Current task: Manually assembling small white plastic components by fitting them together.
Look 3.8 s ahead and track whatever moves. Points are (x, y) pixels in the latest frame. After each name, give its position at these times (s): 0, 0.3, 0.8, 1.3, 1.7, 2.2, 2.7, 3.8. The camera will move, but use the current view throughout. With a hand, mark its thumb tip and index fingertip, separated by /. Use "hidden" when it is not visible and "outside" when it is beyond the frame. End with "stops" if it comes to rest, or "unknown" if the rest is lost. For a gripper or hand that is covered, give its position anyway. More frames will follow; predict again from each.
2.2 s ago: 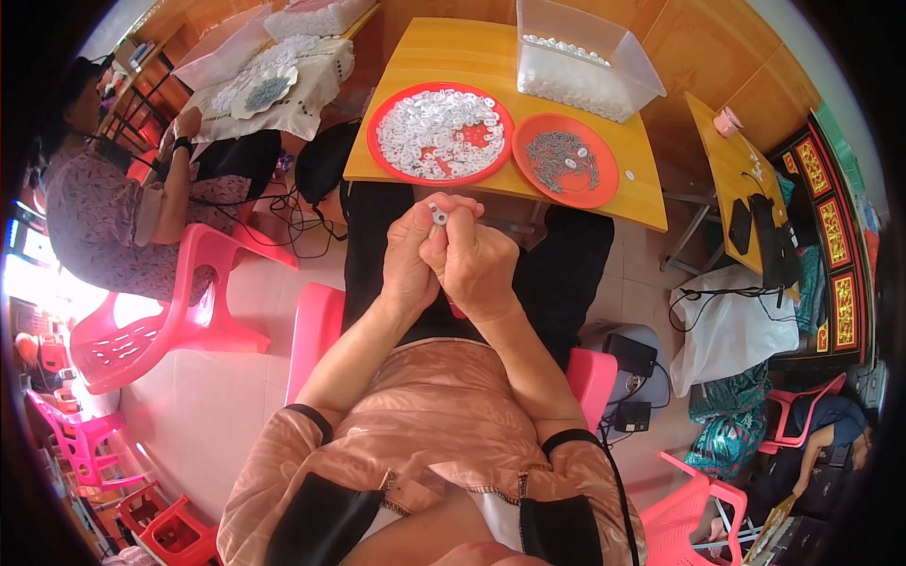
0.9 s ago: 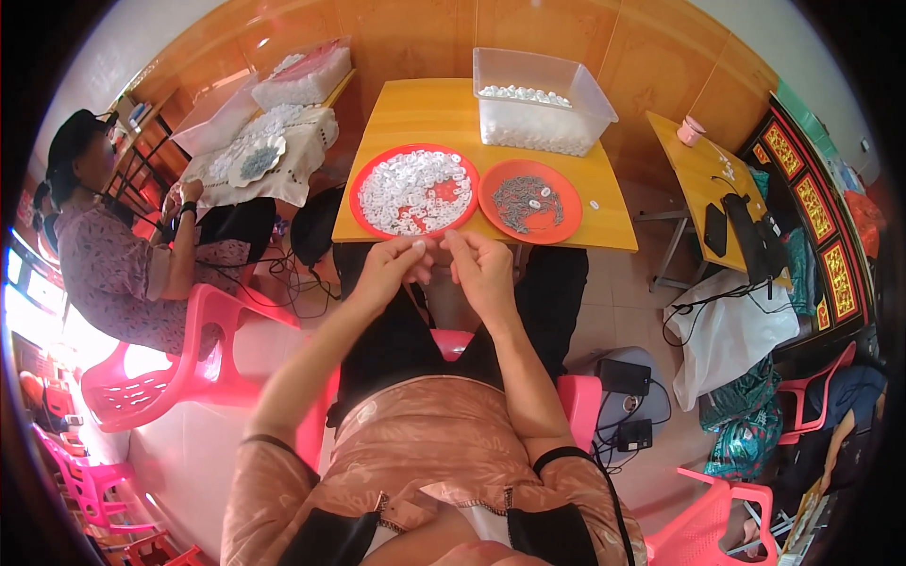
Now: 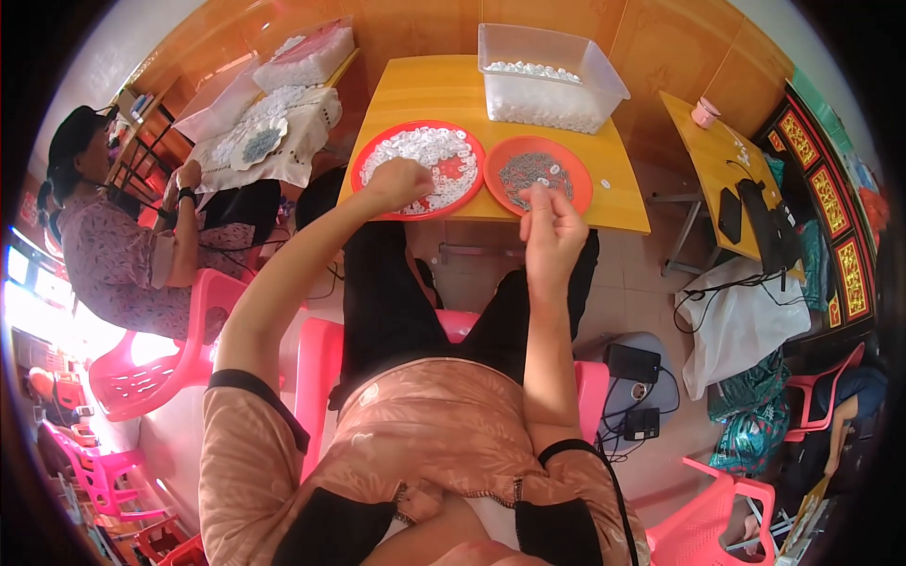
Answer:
left hand: (434, 190)/(430, 187) (439, 191)/(439, 184) (469, 171)/(461, 168) (461, 159)/(464, 156) (270, 525)/(242, 553) outside (200, 540)/outside (329, 344)/(340, 331)
right hand: (542, 188)/(524, 198) (556, 187)/(537, 198) (590, 197)/(595, 202) (565, 204)/(570, 201) (570, 203)/(571, 202) (551, 194)/(556, 196) (426, 248)/(436, 249) (445, 233)/(438, 220)

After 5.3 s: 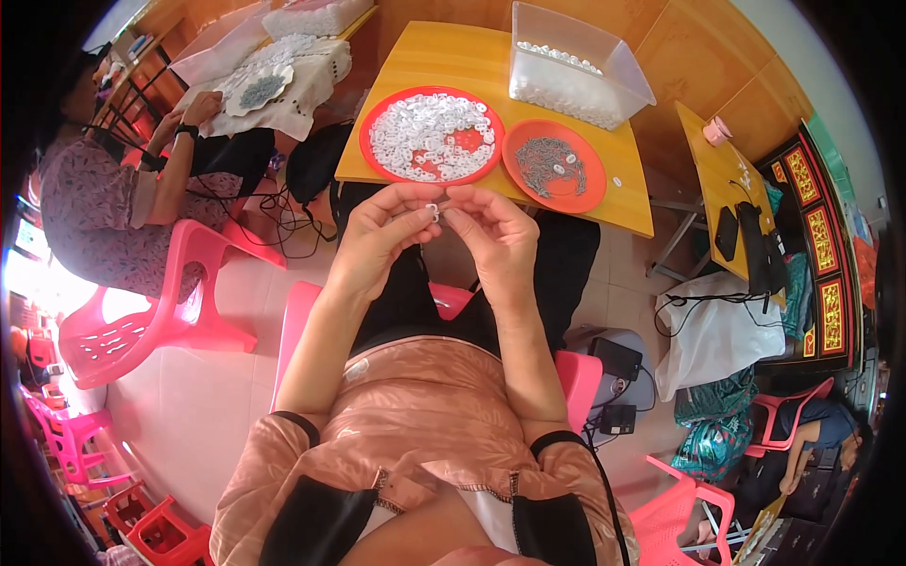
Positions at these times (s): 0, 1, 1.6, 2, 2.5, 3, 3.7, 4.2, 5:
small white plastic base: (432, 212) (427, 209) (432, 212) (433, 211) (445, 206) (461, 211) (439, 207) (444, 210) (396, 184)
tiny metal spring: (440, 211) (435, 209) (439, 211) (441, 211) (454, 207) (466, 210) (442, 206) (447, 210) hidden
left hand: (429, 211)/(437, 191) (429, 211)/(426, 186) (433, 215)/(429, 190) (436, 215)/(427, 198) (445, 213)/(444, 199) (458, 213)/(457, 210) (438, 207)/(442, 198) (443, 212)/(446, 203) (388, 183)/(393, 176)
right hand: (455, 211)/(456, 191) (451, 211)/(456, 193) (452, 214)/(467, 207) (455, 213)/(471, 214) (466, 210)/(487, 214) (472, 211)/(501, 225) (463, 204)/(456, 201) (458, 211)/(457, 211) (470, 147)/(459, 137)

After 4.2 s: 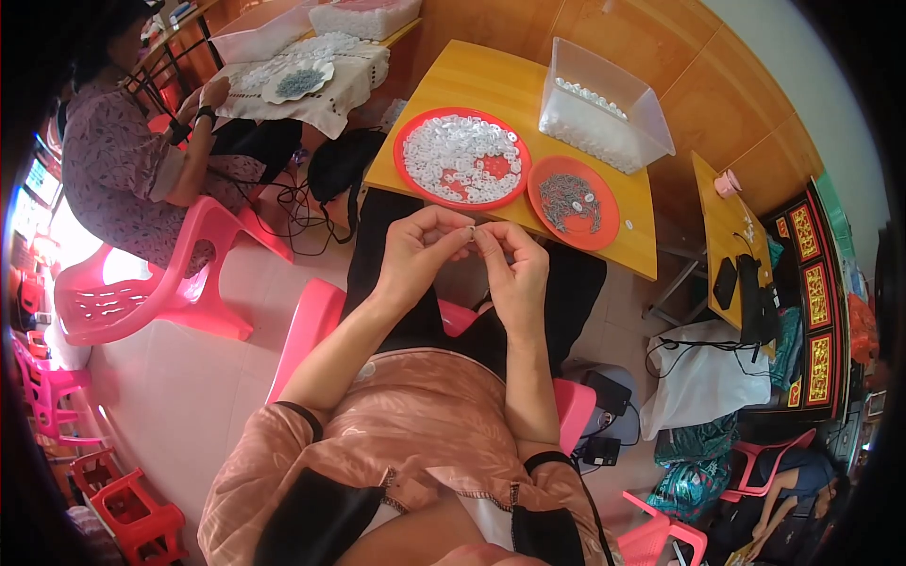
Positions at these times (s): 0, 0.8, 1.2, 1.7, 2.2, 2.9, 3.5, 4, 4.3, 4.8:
small white plastic base: (471, 231) (428, 199) (433, 203) (439, 207) (441, 208) (444, 210) (441, 216) (447, 215) (445, 217) (457, 219)
round white plastic cap: hidden hidden hidden hidden hidden (497, 156) (461, 180) (452, 196) (449, 198) (510, 192)
left hand: (471, 232)/(474, 224) (421, 197)/(427, 190) (426, 200)/(432, 195) (432, 204)/(438, 198) (434, 206)/(441, 201) (436, 206)/(441, 203) (438, 210)/(446, 204) (443, 209)/(448, 207) (444, 211)/(448, 210) (457, 170)/(456, 165)
right hand: (485, 233)/(483, 233) (497, 173)/(487, 162) (502, 171)/(504, 166) (494, 169)/(493, 170) (495, 164)/(497, 162) (501, 161)/(504, 148) (477, 181)/(478, 167) (464, 195)/(467, 180) (462, 199)/(463, 186) (520, 199)/(521, 188)

